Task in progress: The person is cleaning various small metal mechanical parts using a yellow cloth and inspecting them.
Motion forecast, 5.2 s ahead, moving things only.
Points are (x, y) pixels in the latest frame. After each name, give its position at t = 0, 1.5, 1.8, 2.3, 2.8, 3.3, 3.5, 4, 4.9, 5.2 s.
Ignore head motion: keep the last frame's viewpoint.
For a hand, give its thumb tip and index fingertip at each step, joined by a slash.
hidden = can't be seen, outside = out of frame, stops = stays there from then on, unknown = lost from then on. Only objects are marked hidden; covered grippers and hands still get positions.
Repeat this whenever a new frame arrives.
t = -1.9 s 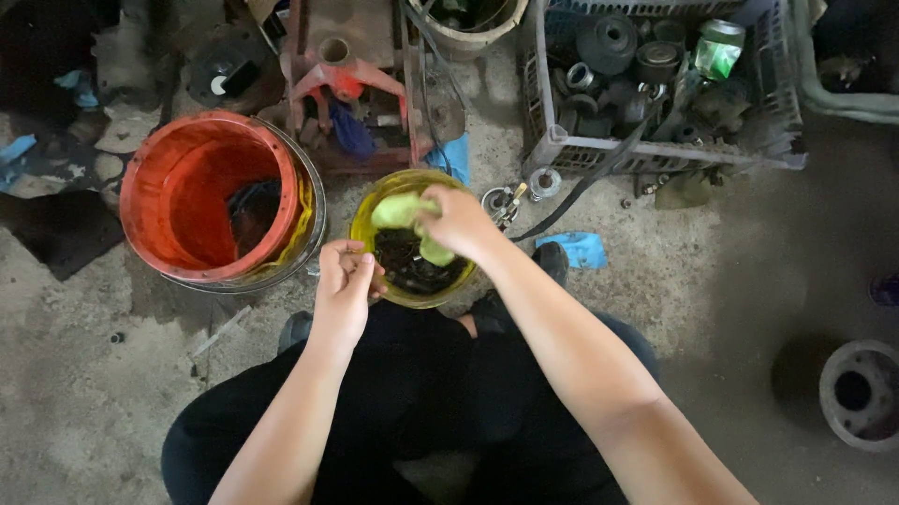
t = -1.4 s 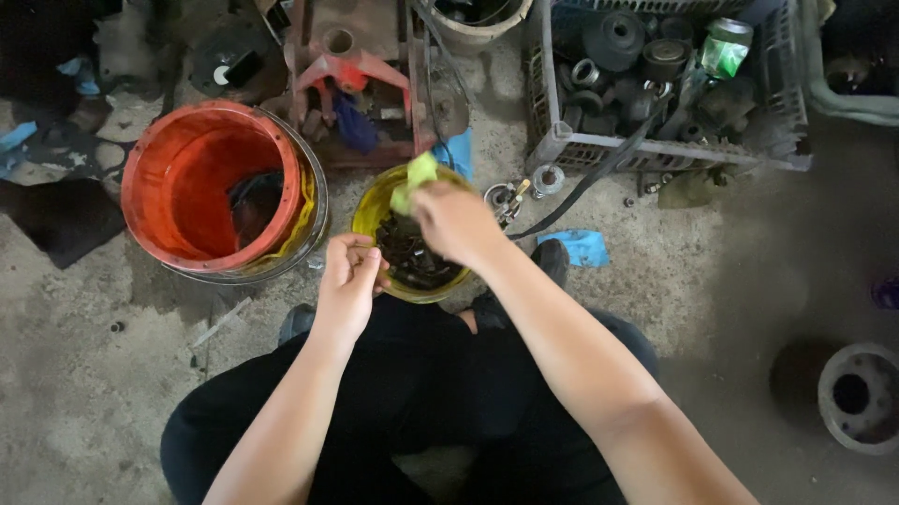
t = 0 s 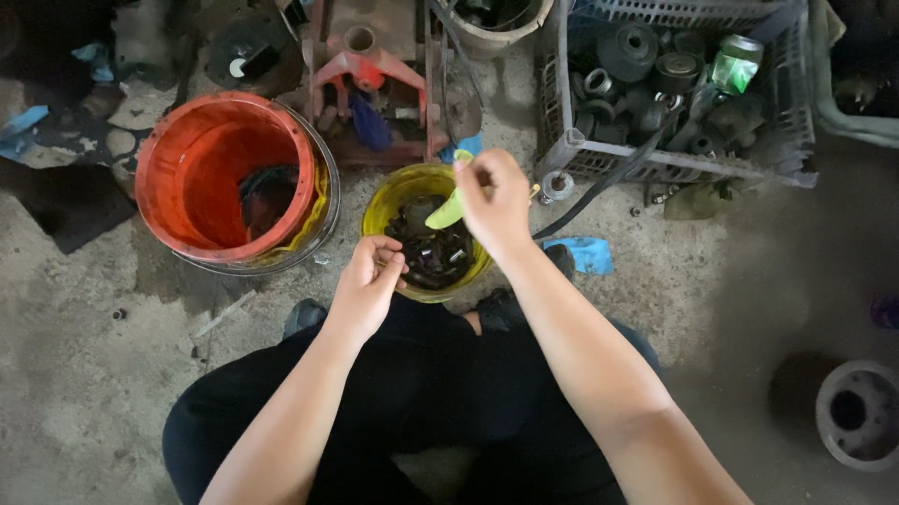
yellow-green cloth: (448, 208) (400, 220) (401, 228) (418, 229) (392, 230) (391, 236) (385, 224) (410, 214) (437, 204) (445, 229)
gray cylindrical metal bushing: hidden hidden hidden (396, 223) (371, 229) (366, 232) (356, 225) (369, 224) stops
left hand: (401, 258)/(398, 249) (408, 260)/(405, 253) (405, 257)/(402, 248) (373, 234)/(387, 219) (357, 238)/(373, 216) (360, 239)/(382, 221) (352, 237)/(368, 214) (359, 240)/(351, 206) (346, 236)/(355, 211) (345, 237)/(355, 212)
right hand: (463, 163)/(473, 181) (417, 240)/(413, 202) (408, 250)/(405, 210) (425, 245)/(419, 197) (404, 240)/(385, 190) (396, 243)/(395, 202) (413, 214)/(420, 189) (415, 221)/(416, 212) (464, 175)/(435, 166) (444, 191)/(434, 188)

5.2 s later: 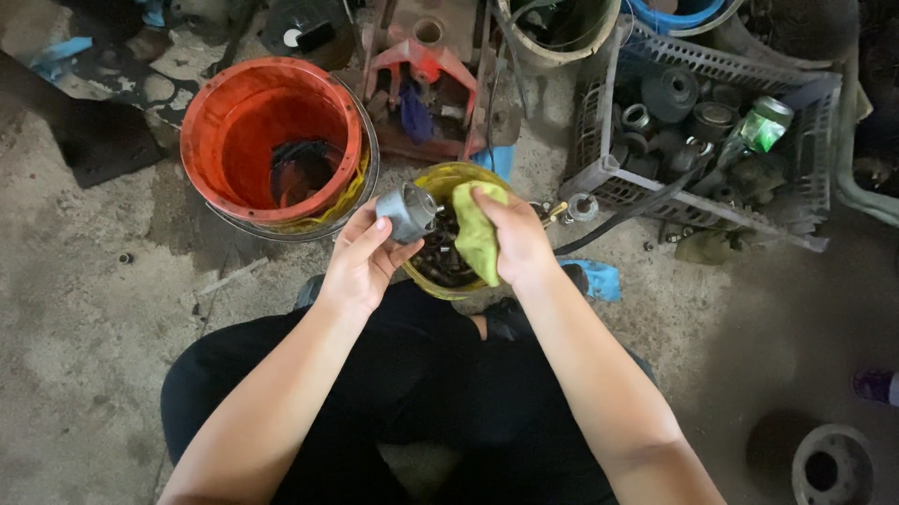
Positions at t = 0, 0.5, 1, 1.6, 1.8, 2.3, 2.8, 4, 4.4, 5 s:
yellow-green cloth: (476, 229) (440, 222) (445, 227) (479, 248) (470, 238) (466, 242) (481, 250) (511, 262) (508, 248) (500, 243)
gray cylindrical metal bushing: (407, 213) (401, 223) (408, 226) (424, 230) (414, 225) (416, 222) (427, 225) (460, 238) (460, 228) (452, 217)
left hand: (385, 218)/(396, 195) (366, 215)/(402, 204) (380, 225)/(402, 205) (425, 266)/(416, 207) (400, 226)/(401, 199) (399, 207)/(410, 213) (429, 256)/(423, 194) (451, 246)/(454, 212) (435, 214)/(452, 221) (449, 232)/(444, 193)
right hand: (483, 191)/(471, 187) (443, 236)/(438, 226) (446, 241)/(438, 226) (468, 221)/(458, 225) (455, 228)/(442, 228) (452, 231)/(451, 233) (471, 220)/(459, 219) (499, 241)/(492, 240) (498, 237)/(493, 231) (491, 221)/(482, 221)

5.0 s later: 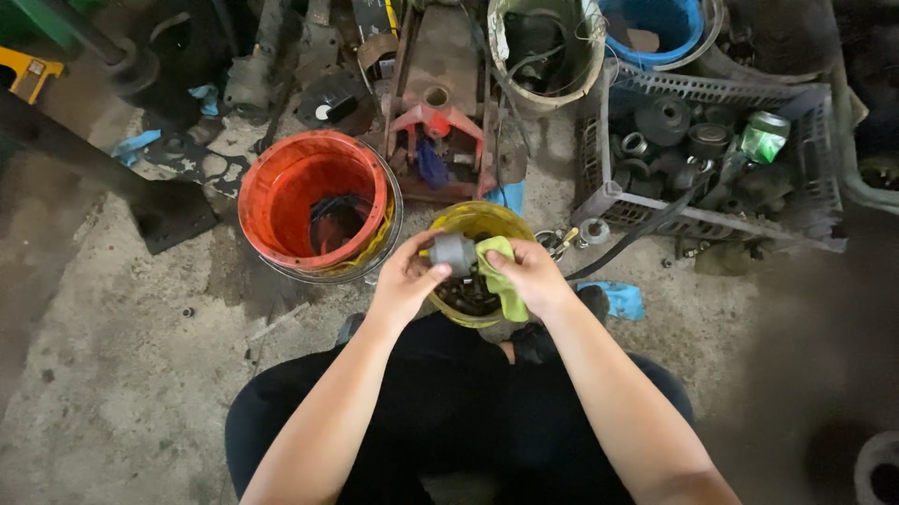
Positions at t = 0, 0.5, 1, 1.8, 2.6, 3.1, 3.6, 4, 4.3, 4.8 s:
yellow-green cloth: (500, 275) (496, 283) (499, 277) (502, 281) (490, 285) (493, 277) (491, 302) (491, 299) (489, 279) (475, 284)
gray cylindrical metal bushing: (451, 254) (447, 259) (446, 255) (441, 253) (438, 242) (459, 231) (488, 263) (488, 256) (455, 243) (433, 252)
left hand: (448, 267)/(443, 234) (439, 262)/(438, 238) (434, 258)/(439, 234) (438, 274)/(435, 226) (411, 235)/(426, 214) (388, 226)/(417, 224) (395, 227)/(439, 232) (409, 236)/(453, 245) (410, 239)/(449, 242) (405, 231)/(439, 250)
right hand: (489, 255)/(482, 256) (485, 258)/(477, 259) (488, 262)/(480, 252) (528, 220)/(482, 232) (544, 230)/(468, 248) (535, 232)/(478, 232) (538, 231)/(485, 226) (532, 230)/(483, 226) (527, 232)/(480, 233) (497, 235)/(464, 251)

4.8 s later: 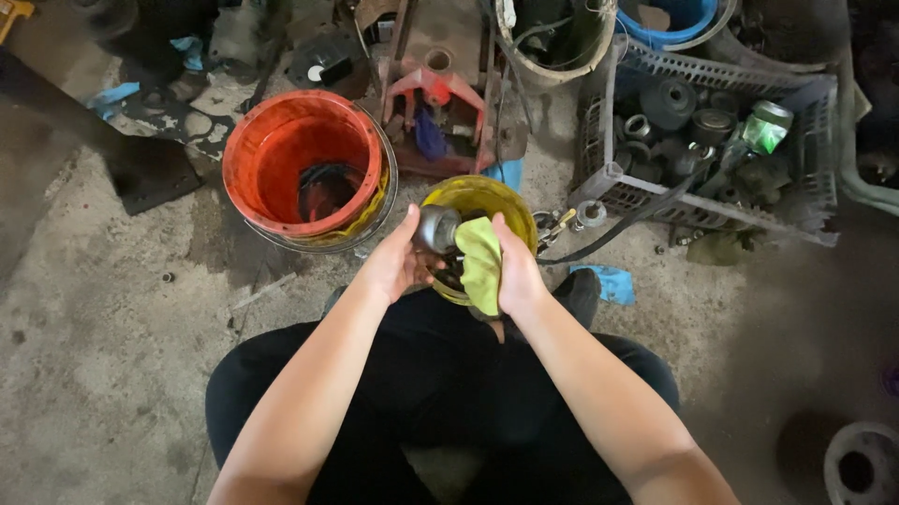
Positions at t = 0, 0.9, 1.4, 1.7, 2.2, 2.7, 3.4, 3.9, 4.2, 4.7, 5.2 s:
yellow-green cloth: (479, 264) (490, 262) (488, 262) (491, 263) (504, 253) (465, 249) (463, 247) (465, 244) (466, 249) (478, 240) (474, 247)
gray cylindrical metal bushing: (437, 229) (442, 225) (434, 228) (437, 229) (425, 227) (429, 230) (430, 230) (430, 234) (426, 231) (439, 247) (437, 248)
left hand: (410, 206)/(442, 228) (402, 207)/(440, 231) (420, 242)/(425, 202) (427, 261)/(423, 197) (396, 216)/(425, 217) (400, 218)/(431, 221) (401, 220)/(430, 222) (401, 222)/(429, 221) (395, 219)/(422, 219) (420, 233)/(443, 228) (413, 229)/(440, 229)
right hand: (504, 215)/(469, 230) (515, 215)/(474, 223) (515, 215)/(470, 220) (518, 212)/(479, 207) (530, 209)/(490, 204) (449, 266)/(452, 241) (446, 267)/(461, 257) (447, 265)/(467, 257) (448, 269)/(467, 265) (462, 248)/(474, 251) (458, 257)/(467, 251)

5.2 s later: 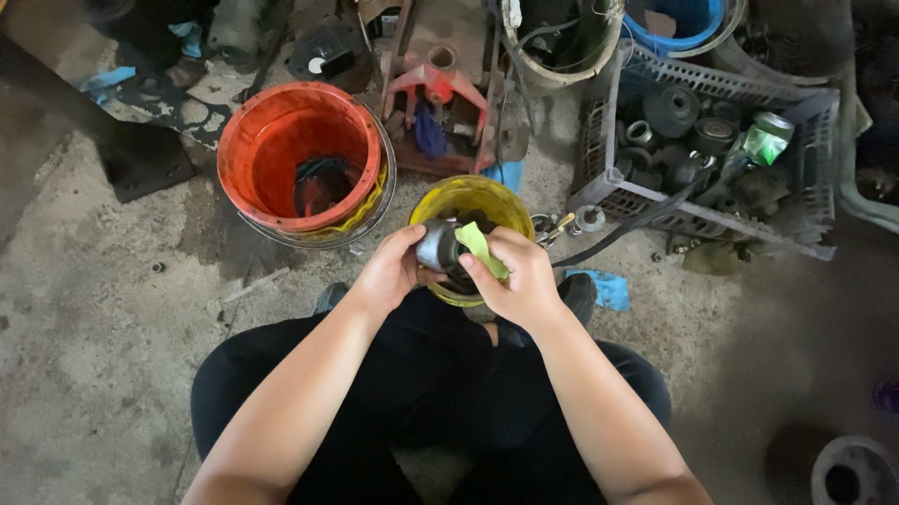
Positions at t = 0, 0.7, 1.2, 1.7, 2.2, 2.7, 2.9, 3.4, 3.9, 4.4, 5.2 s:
yellow-green cloth: (479, 247) (481, 257) (482, 248) (479, 243) (483, 263) (484, 271) (488, 272) (496, 271) (505, 253) (485, 254) (460, 239)
gray cylindrical metal bushing: (440, 245) (442, 255) (439, 248) (435, 232) (437, 223) (441, 224) (445, 228) (448, 230) (423, 222) (436, 238) (426, 233)
left hand: (416, 226)/(443, 226) (423, 233)/(450, 237) (412, 231)/(444, 226) (402, 223)/(435, 222) (425, 238)/(425, 205) (444, 255)/(424, 205) (453, 258)/(433, 212) (444, 264)/(446, 225) (410, 228)/(412, 206) (407, 228)/(431, 222) (408, 226)/(420, 227)
right hand: (463, 256)/(472, 250) (465, 269)/(473, 256) (467, 259)/(481, 260) (458, 259)/(468, 247) (478, 239)/(466, 243) (495, 224)/(475, 227) (498, 221)/(478, 227) (507, 223)/(485, 228) (526, 213)/(494, 210) (488, 233)/(472, 227) (446, 259)/(453, 250)

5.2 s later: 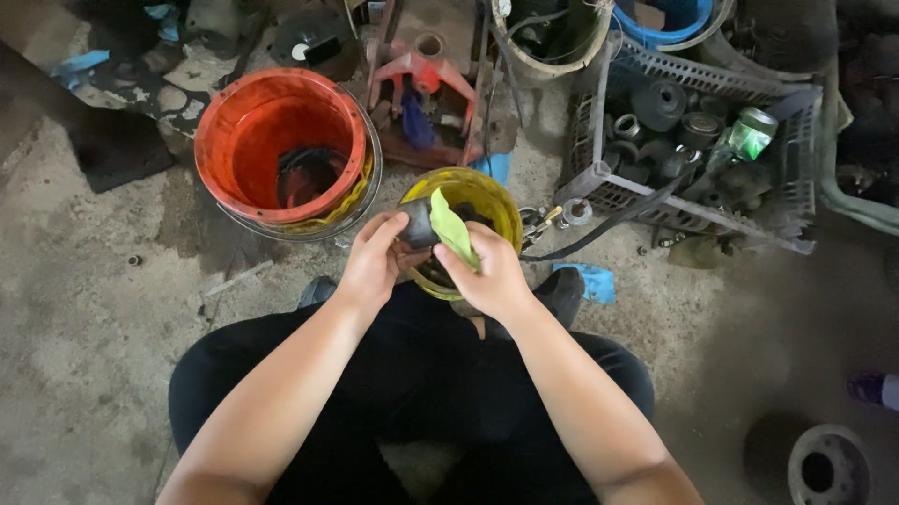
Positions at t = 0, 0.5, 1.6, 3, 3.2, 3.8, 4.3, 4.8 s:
yellow-green cloth: (452, 230) (476, 251) (469, 252) (478, 242) (472, 250) (472, 249) (473, 252) (466, 260)
left hand: (399, 216)/(410, 217) (373, 207)/(411, 207) (389, 224)/(433, 213) (397, 226)/(416, 198) (393, 220)/(413, 192) (394, 220)/(411, 190) (396, 220)/(419, 191) (389, 208)/(410, 185)
right hand: (438, 250)/(445, 241) (484, 209)/(464, 213) (484, 212)/(453, 216) (500, 216)/(465, 214) (488, 216)/(458, 217) (484, 218)/(455, 216) (484, 221)/(458, 221) (476, 223)/(447, 229)

